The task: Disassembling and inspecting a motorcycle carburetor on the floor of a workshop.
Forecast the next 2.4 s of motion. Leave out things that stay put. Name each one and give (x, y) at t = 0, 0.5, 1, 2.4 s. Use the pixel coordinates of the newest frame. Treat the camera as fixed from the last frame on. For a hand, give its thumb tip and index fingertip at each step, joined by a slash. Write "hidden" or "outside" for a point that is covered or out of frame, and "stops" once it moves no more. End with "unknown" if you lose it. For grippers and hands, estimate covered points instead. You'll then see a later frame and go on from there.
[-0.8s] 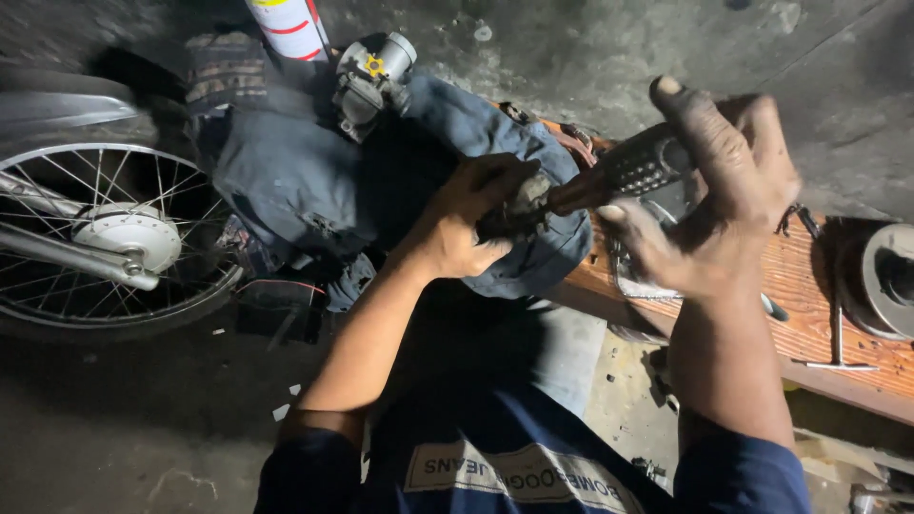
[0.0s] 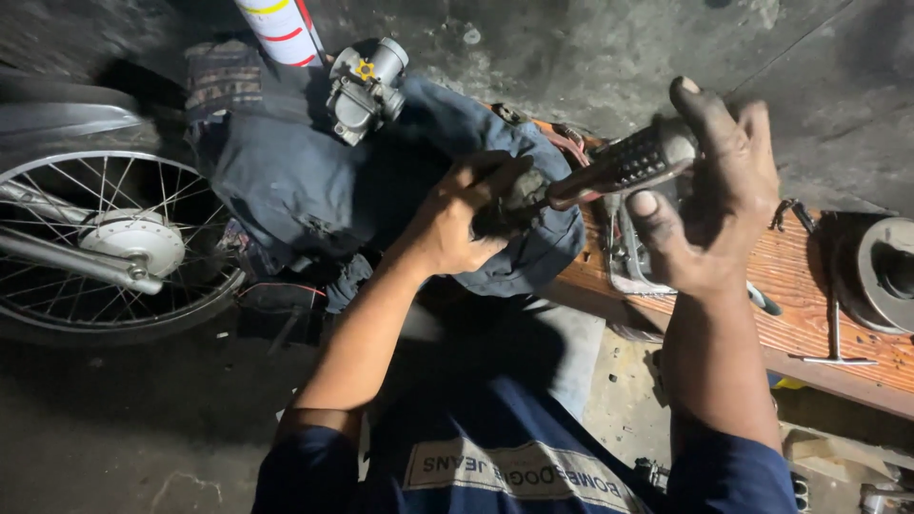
right hand: (631, 192)/(679, 85) (628, 185)/(684, 84) (613, 179)/(685, 84) (615, 196)/(680, 88)

